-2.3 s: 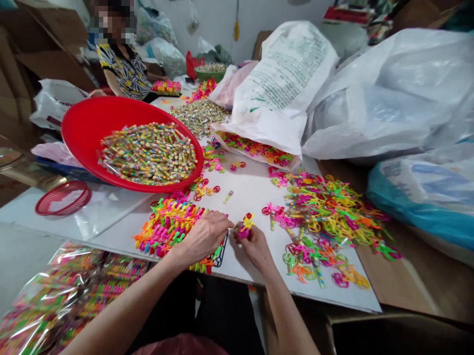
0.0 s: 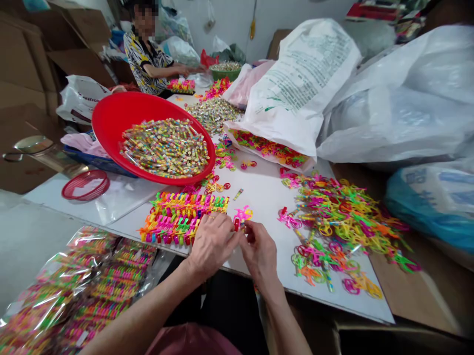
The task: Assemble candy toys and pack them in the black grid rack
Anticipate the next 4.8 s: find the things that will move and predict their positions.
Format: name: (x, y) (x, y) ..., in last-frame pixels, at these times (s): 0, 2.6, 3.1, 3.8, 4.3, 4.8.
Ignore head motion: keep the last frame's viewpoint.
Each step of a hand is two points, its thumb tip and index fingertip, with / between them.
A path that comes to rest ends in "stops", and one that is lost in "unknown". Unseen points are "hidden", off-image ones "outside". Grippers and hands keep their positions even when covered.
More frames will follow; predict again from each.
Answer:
white paper label: hidden (69, 187) (172, 248) (261, 212) (259, 213) (255, 216)
clear plastic packaging bag: (122, 200) (122, 200) (122, 200) (127, 198) (109, 184) (60, 145)
left hand: (239, 231)/(233, 233) (72, 176)/(72, 177) (156, 252)/(160, 247) (146, 199)/(146, 200) unknown

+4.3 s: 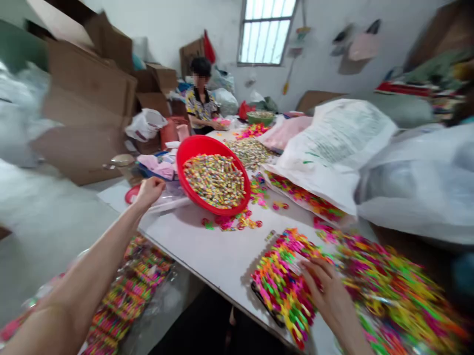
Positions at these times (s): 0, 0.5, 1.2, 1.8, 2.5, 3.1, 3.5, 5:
clear plastic packaging bag: (173, 204) (177, 181) (207, 174) (185, 235) (251, 270) (182, 310) (168, 306) (328, 213)
right hand: (305, 269)/(302, 262) (197, 246)/(198, 228) (257, 220)/(251, 233) (195, 312)/(193, 291) (299, 215)/(312, 237) (199, 284)/(207, 270) (202, 266)/(209, 244) (353, 193)/(367, 170)

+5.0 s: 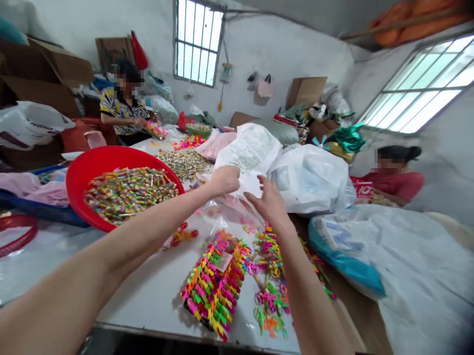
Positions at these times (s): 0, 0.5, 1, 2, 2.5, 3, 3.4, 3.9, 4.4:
black grid rack filled with candy toys: (217, 279) (217, 279) (217, 279) (190, 318) (189, 334) (185, 349) (185, 346) (183, 354) (187, 329)
white paper label: (224, 261) (224, 261) (224, 261) (197, 294) (195, 307) (190, 326) (192, 319) (190, 327) (201, 304)
clear plastic packaging bag: (233, 212) (231, 214) (237, 222) (206, 261) (196, 288) (194, 304) (193, 321) (190, 329) (192, 317)
left hand: (234, 181)/(238, 177) (230, 169)/(232, 168) (235, 212)/(230, 216) (187, 242)/(186, 248) (176, 281)/(179, 275) (184, 277)/(185, 271) (168, 296)/(168, 291) (155, 331)/(160, 337) outside
right hand: (249, 193)/(255, 176) (264, 198)/(262, 195) (262, 218)/(257, 218) (234, 263)/(232, 265) (221, 276)/(221, 267) (220, 272)/(214, 273) (226, 303)/(228, 294) (223, 345)/(222, 354) unknown

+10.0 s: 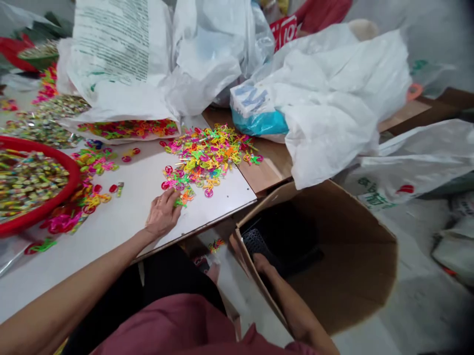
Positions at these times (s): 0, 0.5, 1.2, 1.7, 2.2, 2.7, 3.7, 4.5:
black grid rack: hidden (219, 231) (134, 240) (123, 238) (124, 235) (124, 235) (142, 229) (143, 214)
orange and green candy toy: hidden hidden (152, 198) (138, 203) (116, 206) (78, 220) (112, 227) (111, 211)
pink and green candy toy: hidden hidden hidden hidden hidden hidden (150, 181) (135, 216)
left hand: (181, 206)/(181, 192) (152, 207)/(155, 195) (131, 253)/(137, 239) (116, 253)/(122, 240) (96, 225)/(92, 211) (70, 231)/(69, 203) (118, 250)/(126, 240) (123, 243)/(121, 227)

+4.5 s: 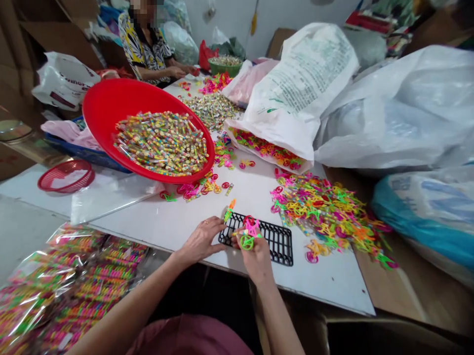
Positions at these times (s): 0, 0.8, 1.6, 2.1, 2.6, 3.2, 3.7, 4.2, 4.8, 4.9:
black grid rack: (257, 238) (255, 239) (263, 247) (263, 249) (264, 246) (262, 244) (262, 244) (266, 246) (254, 248) (251, 247)
orange and green candy toy: (230, 211) (228, 214) (240, 210) (238, 211) (239, 212) (236, 211) (236, 211) hidden hidden hidden
pink and green candy toy: (249, 233) (223, 237) (228, 227) (225, 232) (227, 235) (230, 234) (230, 234) (232, 237) (220, 245) (215, 251)
green and magenta candy toy: hidden hidden (254, 215) (252, 219) (252, 214) (253, 216) (257, 226) (244, 218) (234, 222) (226, 223)
left hand: (226, 248)/(229, 230) (219, 243)/(228, 233) (233, 219)/(238, 209) (240, 215)/(237, 220) (236, 217)/(238, 219) (237, 213)/(235, 204) (234, 216)/(233, 209) (245, 212)/(252, 212) (236, 222)/(244, 223) (230, 223)/(238, 223)
right hand: (235, 237)/(235, 234) (239, 237)/(235, 232) (245, 220)/(245, 220) (244, 222)/(243, 220) (245, 218)/(245, 220) (250, 223)/(249, 223) (252, 230)/(252, 232) (244, 223)/(242, 222) (234, 230)/(228, 224) (232, 230)/(226, 226)

